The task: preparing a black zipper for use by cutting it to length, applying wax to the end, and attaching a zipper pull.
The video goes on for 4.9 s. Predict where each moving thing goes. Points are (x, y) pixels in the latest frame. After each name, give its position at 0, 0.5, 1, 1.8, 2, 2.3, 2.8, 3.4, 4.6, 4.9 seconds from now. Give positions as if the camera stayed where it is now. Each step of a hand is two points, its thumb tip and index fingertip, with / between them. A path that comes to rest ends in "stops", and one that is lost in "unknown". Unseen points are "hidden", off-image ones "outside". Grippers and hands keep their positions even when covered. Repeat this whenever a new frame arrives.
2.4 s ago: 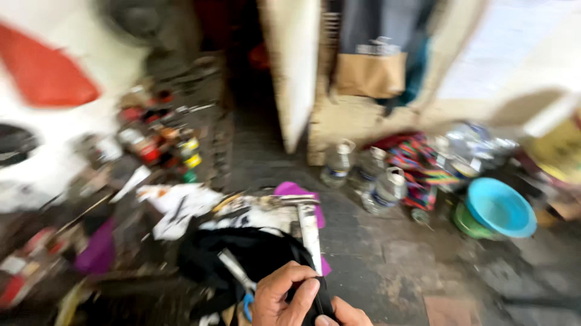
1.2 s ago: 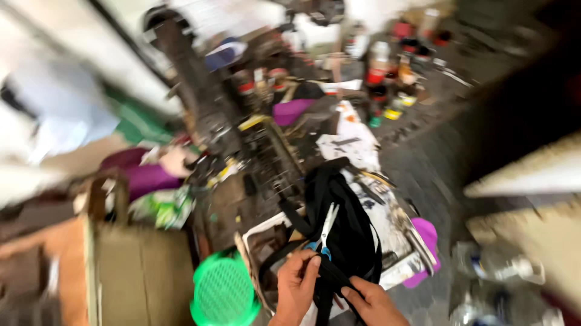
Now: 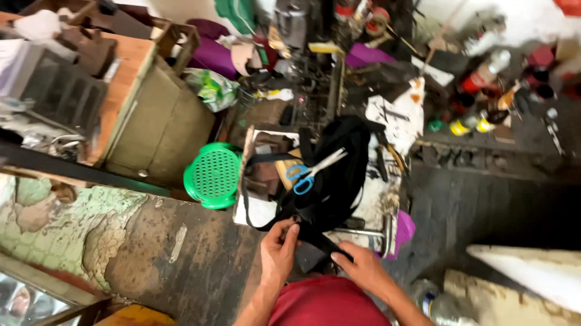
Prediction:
black zipper: (320, 241) (342, 223) (384, 188) (382, 203) (402, 259) outside outside outside outside outside
left hand: (295, 226)/(297, 225) (302, 206)/(305, 209) (360, 199)/(355, 206) (380, 201)/(375, 207) (404, 259)/(392, 263) outside outside outside outside outside
right hand: (333, 253)/(338, 257) (352, 239)/(352, 246) (367, 194)/(367, 198) (396, 208)/(400, 208) (416, 270)/(423, 272) outside outside outside outside unknown

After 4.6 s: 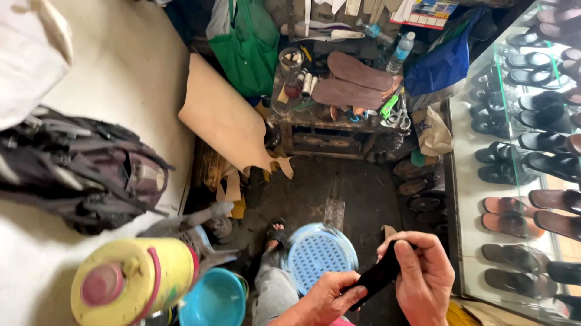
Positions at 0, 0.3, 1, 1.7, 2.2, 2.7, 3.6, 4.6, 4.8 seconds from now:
black zipper: (378, 275) (378, 265) (378, 257) outside outside outside (401, 118) (393, 127) (395, 133)
brown shoe sole: (348, 95) (348, 95) (348, 95) (348, 95) (348, 95) (348, 95) (419, 72) (421, 63) (412, 74)
left hand: (365, 292)/(351, 302) (359, 278)/(350, 284) (362, 266)/(358, 272) (416, 312)/(442, 313) unknown
right hand: (402, 247)/(397, 244) (413, 235)/(411, 232) (420, 237)/(421, 233) outside outside outside (395, 116)/(389, 116) (389, 125)/(381, 127) (390, 131)/(383, 133)

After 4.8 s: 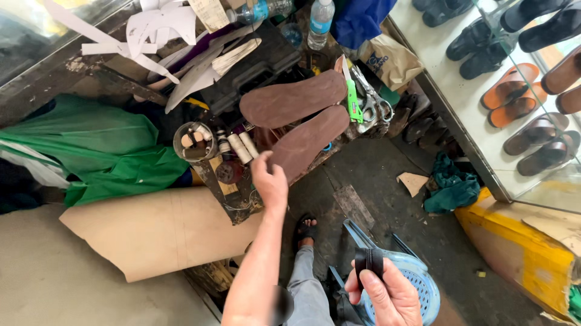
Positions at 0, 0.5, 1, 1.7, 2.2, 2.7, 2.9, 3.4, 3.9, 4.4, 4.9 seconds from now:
black zipper: (369, 261) (367, 260) (367, 262) (350, 266) (356, 277) (342, 290) (347, 289) (347, 293) (349, 294) (351, 258) (428, 296)
brown shoe sole: (309, 140) (303, 152) stops
brown shoe sole: (293, 100) (293, 100) (294, 102) (362, 130) (311, 110) stops
small dark red jar: (228, 172) (228, 172) (228, 172) (228, 172) (225, 173) (222, 174) (217, 189) (214, 195) (230, 184) (215, 213) hidden
left hand: (273, 167)/(272, 153) (246, 123)/(249, 114) (254, 118)/(246, 110) (308, 151)/(302, 138) (234, 148)/(219, 139) (236, 177)/(217, 168) (229, 191)/(211, 183) (232, 197)/(210, 183) (247, 187)/(217, 171) (337, 303)/(354, 298) (396, 316)/(399, 324)
right hand: (364, 273)/(351, 265) (363, 273)/(352, 263) (363, 274)/(351, 265) (346, 277)/(336, 274) (351, 291)/(340, 278) (339, 303)/(329, 298) (342, 302)/(333, 297) (342, 306)/(333, 302) (345, 309)/(334, 298) (344, 267)/(335, 268) (463, 279)/(453, 283)

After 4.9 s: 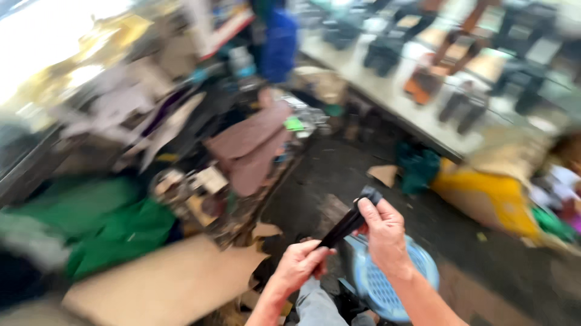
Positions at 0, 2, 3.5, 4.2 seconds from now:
black zipper: (345, 225) outside outside outside
left hand: (328, 248)/(334, 256) outside outside outside
right hand: (362, 201)/(357, 208) outside outside unknown

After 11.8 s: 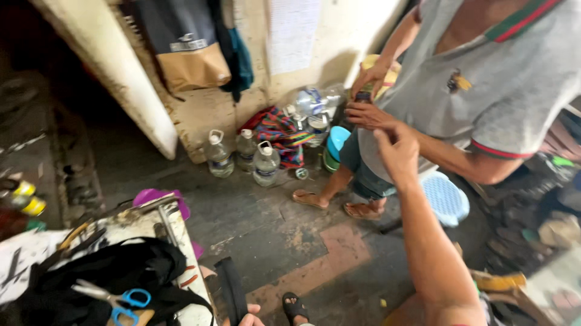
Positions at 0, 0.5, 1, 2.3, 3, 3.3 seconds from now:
black zipper: hidden (216, 308) outside outside outside outside
right hand: (377, 132)/(378, 128) (302, 85)/(312, 73) (250, 107)/(244, 108) (49, 147)/(56, 130) (116, 198)/(116, 180) (125, 217)/(120, 202)

